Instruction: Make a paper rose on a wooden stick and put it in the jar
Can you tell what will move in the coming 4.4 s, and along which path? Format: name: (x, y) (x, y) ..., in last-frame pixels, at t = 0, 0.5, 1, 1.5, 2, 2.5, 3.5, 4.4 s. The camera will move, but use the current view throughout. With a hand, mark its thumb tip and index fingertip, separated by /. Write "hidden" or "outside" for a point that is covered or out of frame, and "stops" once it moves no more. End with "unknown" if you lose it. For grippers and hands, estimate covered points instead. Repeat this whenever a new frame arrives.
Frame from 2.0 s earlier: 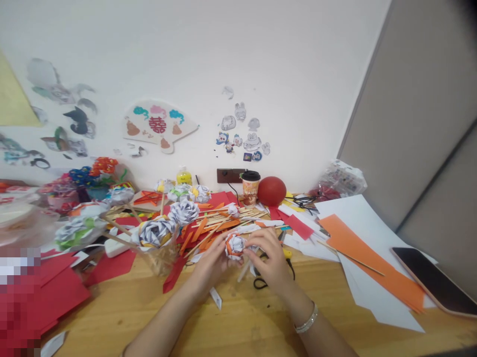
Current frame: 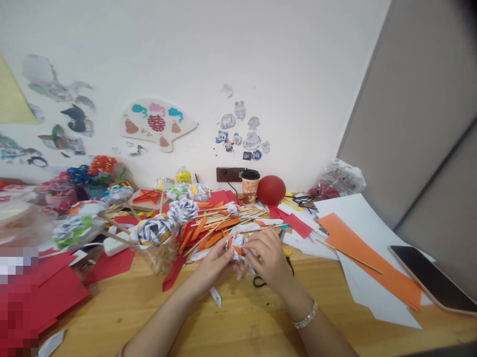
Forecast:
left hand: (236, 248)/(243, 246) (236, 248)/(241, 246) (236, 248)/(241, 248) (236, 250)/(241, 243) (236, 250)/(242, 247) (238, 248)/(241, 245) (238, 256)/(233, 237) (238, 254)/(232, 238)

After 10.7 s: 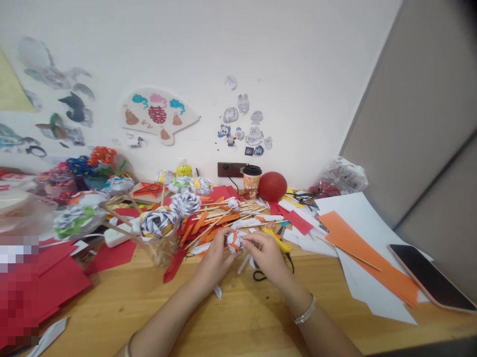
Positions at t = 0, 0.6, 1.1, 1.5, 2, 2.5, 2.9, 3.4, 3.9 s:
left hand: (238, 249)/(234, 233) (241, 250)/(239, 227) (231, 236)/(244, 240) (226, 231)/(238, 247) (226, 232)/(242, 251) (228, 233)/(242, 253) (223, 229)/(235, 250) (227, 233)/(240, 255) (229, 234)/(241, 259)
right hand: (243, 242)/(240, 244) (259, 229)/(254, 231) (247, 242)/(244, 240) (242, 247)/(238, 242) (245, 246)/(240, 248) (242, 247)/(242, 248) (243, 255)/(234, 250) (244, 246)/(240, 245) (243, 248)/(242, 252)

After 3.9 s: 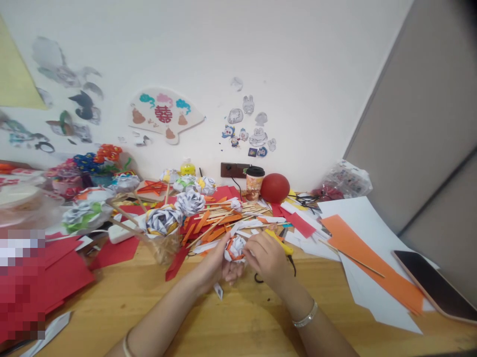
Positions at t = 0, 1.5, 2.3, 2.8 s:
right hand: (246, 248)/(244, 253) (238, 254)/(242, 256) (237, 258)/(241, 261) (242, 253)/(239, 259)

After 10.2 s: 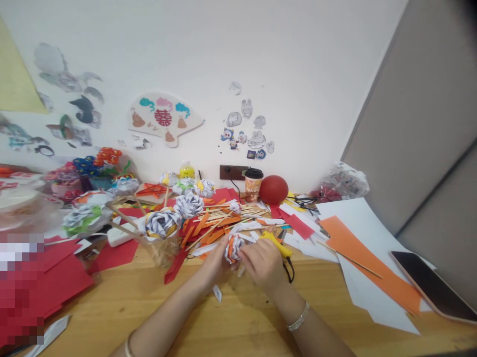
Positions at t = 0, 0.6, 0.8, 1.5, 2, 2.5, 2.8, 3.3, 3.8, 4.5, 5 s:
white and orange paper rose: (235, 248) (230, 258) (232, 254) stops
left hand: (232, 233)/(237, 251) (231, 235)/(237, 258) (232, 233)/(238, 252) (231, 235)/(238, 245) (231, 235)/(237, 245) (232, 232)/(236, 239) (232, 234)/(236, 244) (232, 234)/(236, 244) (233, 235)/(239, 249) stops

